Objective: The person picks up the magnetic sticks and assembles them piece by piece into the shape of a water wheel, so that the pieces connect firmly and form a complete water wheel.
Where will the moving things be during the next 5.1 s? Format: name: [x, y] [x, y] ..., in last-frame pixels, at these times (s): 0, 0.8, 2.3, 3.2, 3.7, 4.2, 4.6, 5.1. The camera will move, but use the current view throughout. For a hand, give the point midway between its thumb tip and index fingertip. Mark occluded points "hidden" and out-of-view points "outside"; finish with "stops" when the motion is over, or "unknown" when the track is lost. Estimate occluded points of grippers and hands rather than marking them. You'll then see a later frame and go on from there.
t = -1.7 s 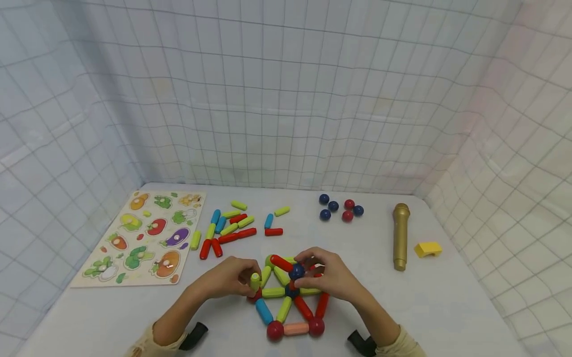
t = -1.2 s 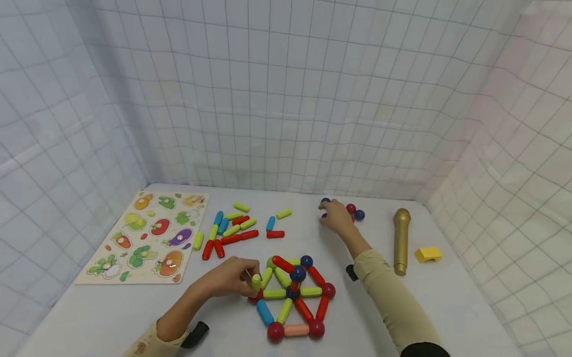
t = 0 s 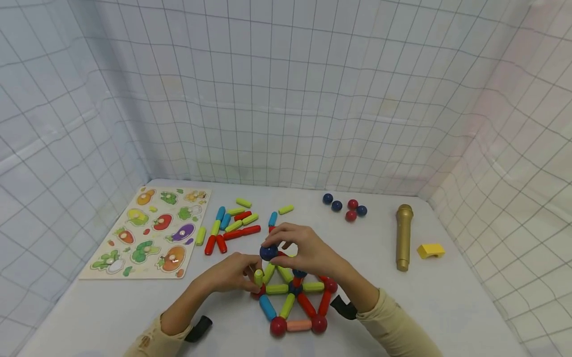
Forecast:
magnetic water wheel structure: [295, 290] [293, 291] [307, 280] stops
dark blue magnetic ball: [267, 253] [257, 268] [308, 230] stops
red magnetic stick: [272, 229] [272, 229] [285, 230] [291, 243] [297, 255] stops
green magnetic stick: [286, 209] [286, 209] [286, 209] [286, 209] [286, 209] [286, 209] [286, 211] [268, 212]
left hand: [251, 283] [256, 275] [281, 232] [280, 239] [284, 254] [267, 216] [264, 219] [259, 224]
right hand: [259, 254] [246, 269] [302, 270] [298, 264] stops

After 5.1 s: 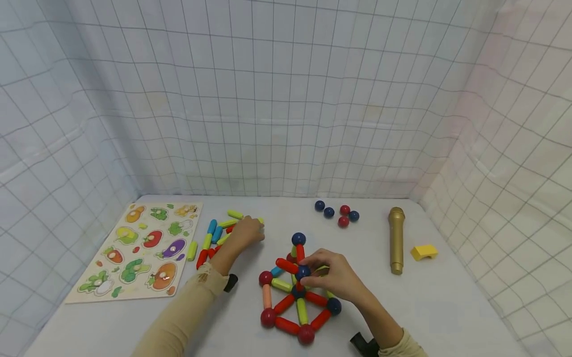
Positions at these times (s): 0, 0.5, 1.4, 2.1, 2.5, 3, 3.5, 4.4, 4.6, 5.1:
dark blue magnetic ball: [299, 239] [299, 239] [299, 238] [298, 239] [299, 239] [299, 239] [299, 236] [299, 238] [299, 239] [310, 240]
light blue magnetic stick: [268, 227] [267, 228] [267, 267] [265, 266] [265, 266] [266, 266] [265, 269] [265, 270] [266, 270] [272, 258]
red magnetic ball: [343, 221] [343, 221] [343, 221] [342, 221] [338, 224] [305, 228] [267, 260] [265, 258] [265, 258] [272, 244]
left hand: [252, 234] [259, 230] [261, 272] [261, 272] [261, 272] [262, 272] [262, 268] [262, 272] [258, 275] [262, 261]
right hand: [290, 272] [291, 272] [291, 272] [330, 222] [326, 225] [295, 229] [257, 262] [269, 258] [291, 268] [290, 275]

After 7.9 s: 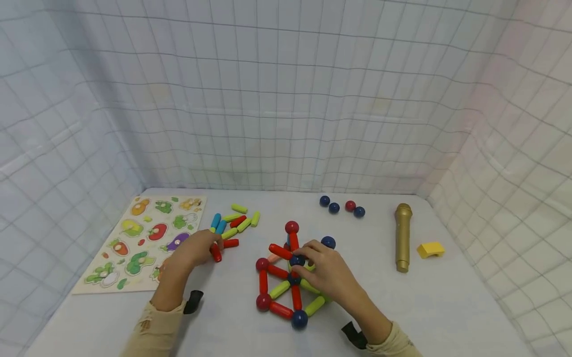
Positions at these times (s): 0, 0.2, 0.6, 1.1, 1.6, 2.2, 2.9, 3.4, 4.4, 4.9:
red magnetic stick: [215, 253] [218, 254] [223, 243] [262, 248] [262, 255] stops
dark blue magnetic ball: [359, 211] [359, 211] [359, 211] [359, 211] [359, 211] [358, 209] [357, 216] [312, 217] [255, 250] [258, 248]
left hand: [209, 254] [211, 256] [220, 247] [255, 249] [256, 260] stops
right hand: [284, 263] [284, 263] [284, 263] [283, 262] [283, 262] [345, 206] [346, 216] [300, 219] [246, 250] [285, 246]

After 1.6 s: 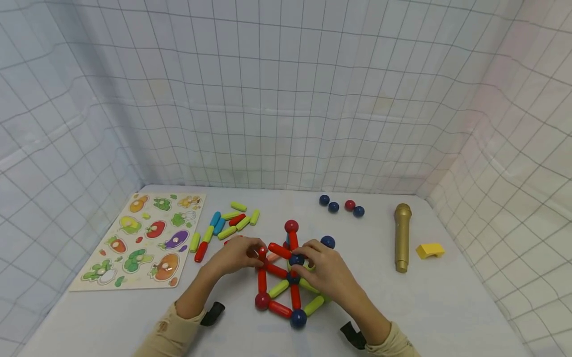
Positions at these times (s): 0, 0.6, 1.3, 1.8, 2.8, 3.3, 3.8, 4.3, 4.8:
magnetic water wheel structure: [294, 277] [294, 275] [294, 276] [293, 276] [290, 281] [291, 276] [288, 277] [287, 266] [286, 266]
red magnetic ball: [291, 226] [291, 228] [292, 227] [292, 229] [291, 227] [290, 227] [287, 228] [302, 222] [305, 223]
red magnetic stick: [280, 250] [281, 250] [282, 250] [282, 252] [279, 253] [277, 254] [273, 255] [278, 238] [278, 238]
red magnetic stick: [261, 254] [262, 254] [261, 254] [261, 255] [260, 256] [259, 257] [255, 259] [267, 236] [269, 235]
dark blue magnetic ball: [358, 211] [359, 209] [357, 216] [313, 217] [254, 250] [258, 248] [254, 246] [266, 225] [269, 224]
left hand: [256, 259] [256, 261] [256, 262] [257, 262] [257, 259] [254, 262] [250, 261] [259, 241] [233, 233]
right hand: [283, 262] [344, 205] [346, 216] [301, 218] [246, 249] [285, 245] [312, 249] [311, 255] [276, 258]

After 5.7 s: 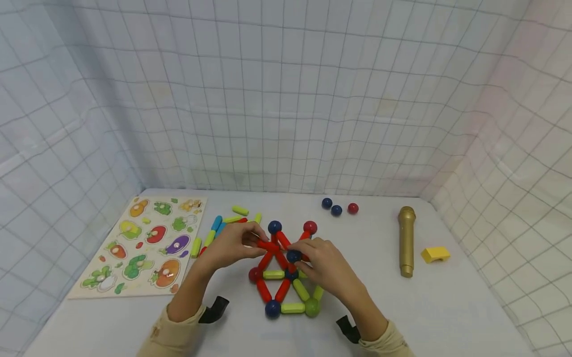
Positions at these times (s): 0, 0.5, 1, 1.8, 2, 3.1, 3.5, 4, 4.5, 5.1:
red magnetic stick: [266, 246] [276, 251] stops
red magnetic stick: [203, 251] [203, 251] [202, 260] hidden hidden [255, 263] stops
red magnetic ball: [352, 208] [352, 208] [352, 208] [352, 208] [352, 208] [352, 208] [352, 208] [351, 210] [352, 209] [289, 209]
left hand: [257, 248] [268, 252] [201, 244] [200, 243] [205, 240] [249, 267] stops
right hand: [282, 258] [283, 257] [283, 258] [284, 258] [283, 258] [284, 259] [293, 240] [345, 201] [342, 208] [279, 212]

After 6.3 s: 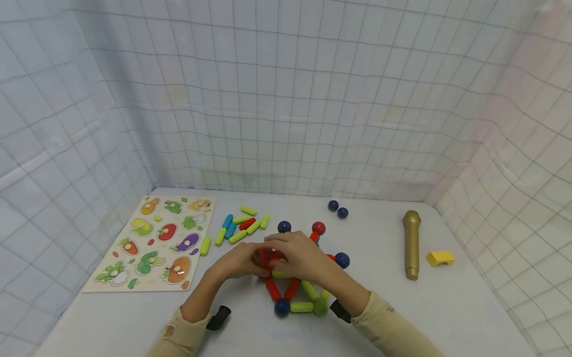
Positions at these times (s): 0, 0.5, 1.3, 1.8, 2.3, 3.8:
red magnetic stick: [314, 238] [312, 241] [308, 251] stops
red magnetic stick: hidden [293, 241] [290, 252] stops
red magnetic stick: hidden [284, 238] [278, 249] stops
red magnetic stick: [284, 253] [285, 255] [281, 267] stops
dark blue magnetic ball: [284, 227] [284, 227] [278, 238] stops
red magnetic stick: [265, 266] [266, 267] [260, 281] stops
red magnetic ball: [265, 255] [265, 254] [261, 269] stops
green magnetic stick: [238, 237] [238, 237] [238, 237] [247, 240] [258, 244] [269, 253]
left hand: [263, 264] [258, 272] [249, 276] [238, 235] [253, 233] [202, 240]
right hand: [260, 252] [316, 262] [315, 273] stops

